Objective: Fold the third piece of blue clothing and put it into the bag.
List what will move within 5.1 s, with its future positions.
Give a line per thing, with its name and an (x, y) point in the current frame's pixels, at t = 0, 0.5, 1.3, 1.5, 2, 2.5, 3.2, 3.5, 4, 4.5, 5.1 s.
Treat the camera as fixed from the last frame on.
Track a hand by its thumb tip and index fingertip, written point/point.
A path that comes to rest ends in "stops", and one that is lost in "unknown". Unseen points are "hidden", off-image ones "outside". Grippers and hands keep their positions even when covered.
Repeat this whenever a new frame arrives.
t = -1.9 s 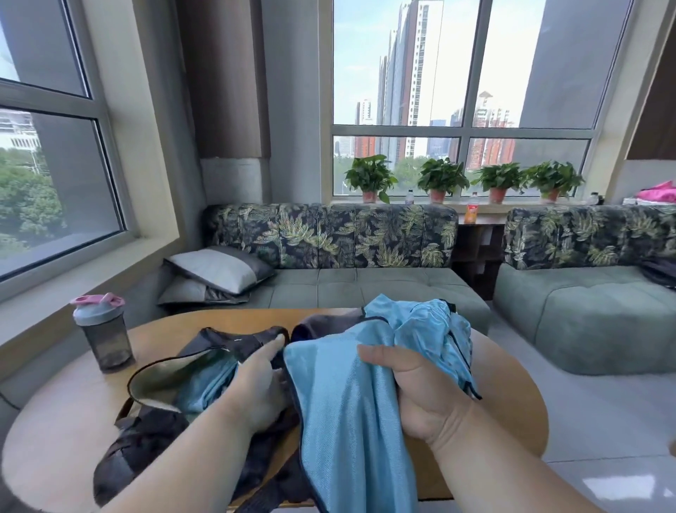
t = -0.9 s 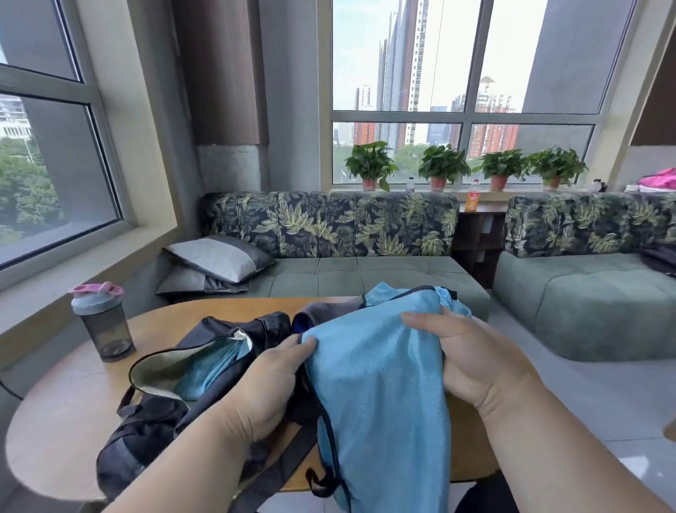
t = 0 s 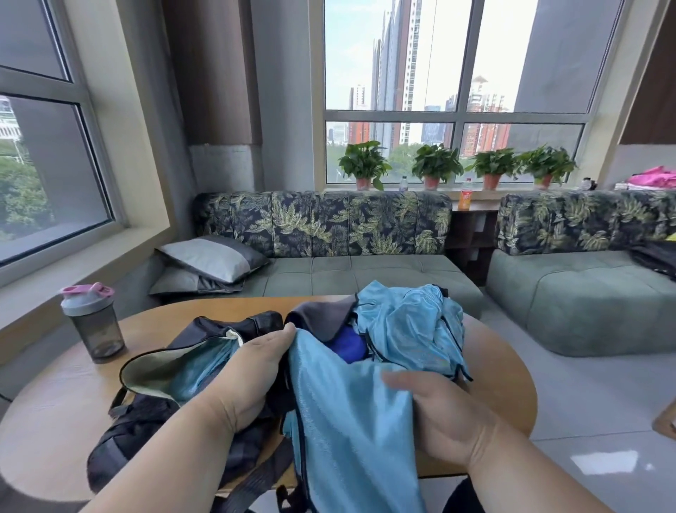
light blue vest with black trim: (354, 423) (341, 422) (365, 409) (369, 411) (367, 415) (352, 408) (366, 419) (369, 421) (361, 418) (367, 416) (345, 416)
left hand: (294, 318)/(310, 335) (289, 324)/(308, 332) (326, 358)/(342, 362) (326, 365)/(351, 365) (325, 358)/(313, 376) (301, 348)/(319, 354) (320, 374)/(323, 367) (330, 364)/(365, 383) (311, 367)/(321, 368) (304, 353)/(291, 363) (296, 374)/(308, 328)
right hand: (372, 376)/(345, 378) (360, 379)/(345, 372) (391, 328)/(368, 322) (390, 331)/(368, 327) (394, 337)/(369, 335) (409, 332)/(386, 331) (386, 361)/(367, 356) (379, 353)/(360, 355) (396, 347)/(378, 348) (410, 340)/(411, 314) (407, 375)/(387, 351)

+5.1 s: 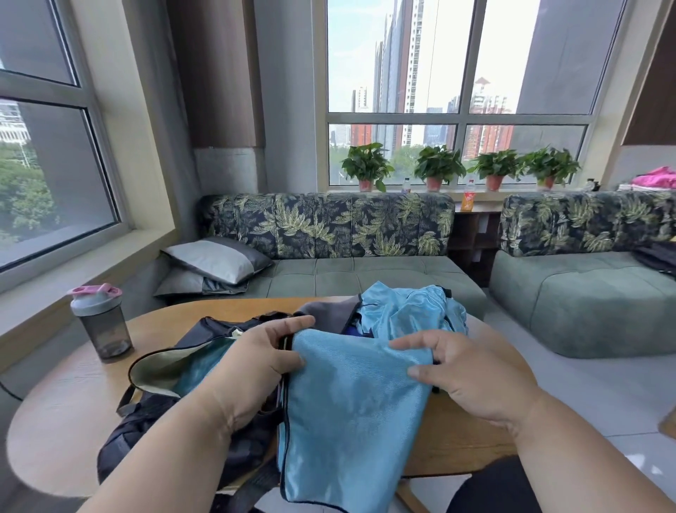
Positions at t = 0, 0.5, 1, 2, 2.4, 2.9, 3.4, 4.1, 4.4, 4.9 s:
light blue vest with black trim: (351, 413) (364, 426) (360, 389) (357, 435) (359, 439) (367, 405) (367, 411) (364, 404) (368, 396) (376, 385)
left hand: (303, 372)/(314, 327) (303, 381)/(321, 368) (311, 320)/(305, 325) (316, 491)/(305, 478) (318, 477)/(313, 470) (322, 375)/(315, 362) (345, 427)/(326, 386) (271, 427)/(283, 390) (347, 420)/(327, 404) (339, 430)/(325, 394)
right hand: (412, 373)/(391, 349) (418, 356)/(410, 359) (410, 311)/(415, 322) (427, 455)/(426, 461) (440, 453)/(439, 461) (406, 355)/(403, 356) (390, 405)/(411, 423) (387, 386)/(382, 374) (385, 379)/(380, 366) (390, 364)/(385, 348)

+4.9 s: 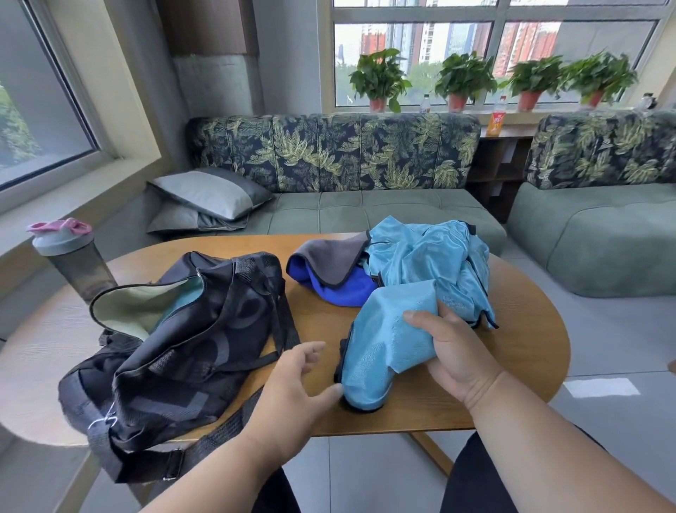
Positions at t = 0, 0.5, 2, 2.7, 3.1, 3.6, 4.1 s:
light blue vest with black trim: (386, 338) (364, 329) (335, 396) (339, 383) (339, 385) (335, 395) (335, 396)
left hand: (341, 387)/(325, 347) (374, 380)/(347, 324) (319, 432)/(327, 397) (303, 353)/(281, 352) (321, 356)/(302, 356) (299, 360)/(269, 357) (319, 365)/(317, 367)
right hand: (403, 316)/(397, 296) (370, 308)/(360, 292) (340, 449)/(347, 436) (358, 368)/(367, 345) (353, 374)/(356, 364) (350, 385)/(355, 380) (353, 389)/(350, 357)

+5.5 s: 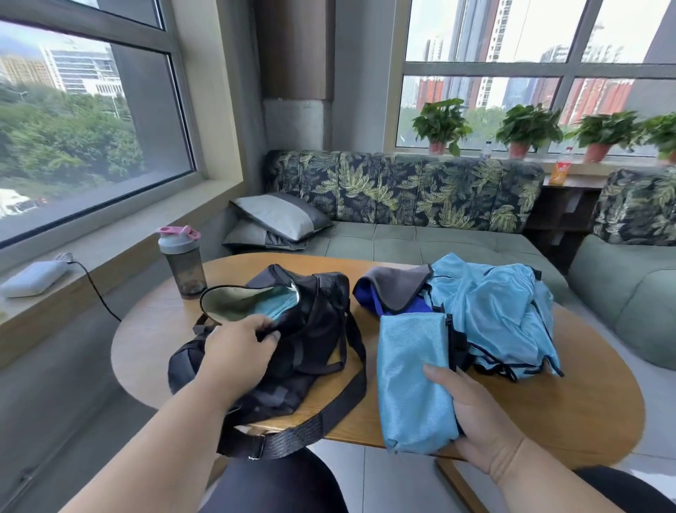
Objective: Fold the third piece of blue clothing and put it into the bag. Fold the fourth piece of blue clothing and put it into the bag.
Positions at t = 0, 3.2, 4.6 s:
light blue vest with black trim: (416, 381) (315, 339) (304, 326)
black duffel bag: (272, 349) (297, 384) (316, 370)
left hand: (280, 332)/(277, 327) (233, 320)/(255, 273) (295, 317)/(312, 279)
right hand: (423, 367)/(408, 358) (295, 292)/(296, 291) (344, 290)/(336, 300)

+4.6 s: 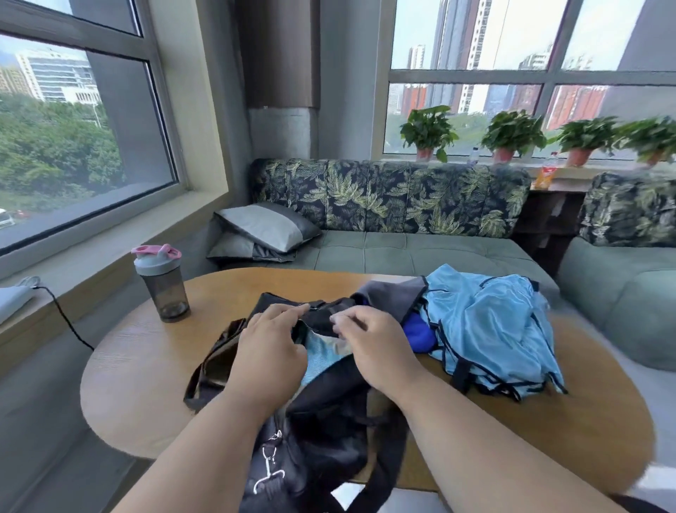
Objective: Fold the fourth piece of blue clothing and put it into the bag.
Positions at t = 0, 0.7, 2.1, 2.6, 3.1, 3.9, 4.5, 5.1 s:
light blue vest with black trim: (491, 333) (503, 338) (447, 400) (403, 384) (420, 422) (463, 448) (466, 457) (453, 464)
black duffel bag: (312, 402) (367, 381) (316, 463) stops
left hand: (287, 347)/(306, 303) (414, 355)/(419, 322) (412, 353)/(434, 343) (372, 321)/(402, 317) (398, 343)/(421, 336) (425, 379)/(429, 384) (433, 427)/(446, 397) (431, 366)/(438, 376)
right hand: (342, 316)/(333, 327) (503, 367)/(513, 370) (498, 383)/(462, 367) (430, 456)/(447, 405) (460, 407)/(442, 387) (523, 376)/(528, 352) (506, 363)/(502, 356) (451, 436)/(452, 375)

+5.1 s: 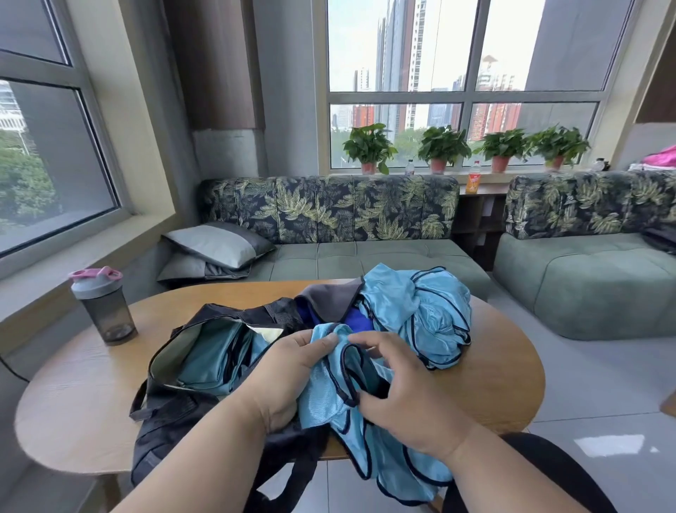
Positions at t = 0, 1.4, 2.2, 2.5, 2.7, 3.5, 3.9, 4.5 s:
light blue vest with black trim: (359, 415) (397, 372) (379, 373) (373, 388) (369, 415) (369, 406) (365, 393) (364, 391)
left hand: (338, 338)/(348, 348) (350, 392)/(336, 402) (307, 371)/(297, 384) (304, 328)/(293, 321) (328, 319)/(313, 309) (326, 332)/(345, 374) (321, 322)/(327, 332) (304, 300)/(318, 306)
right hand: (353, 390)/(349, 340) (434, 259)/(432, 255) (451, 241)/(437, 233) (422, 280)/(410, 283) (366, 340)/(345, 340) (369, 329)/(352, 322) (387, 319)/(365, 314) (397, 327)/(374, 316)

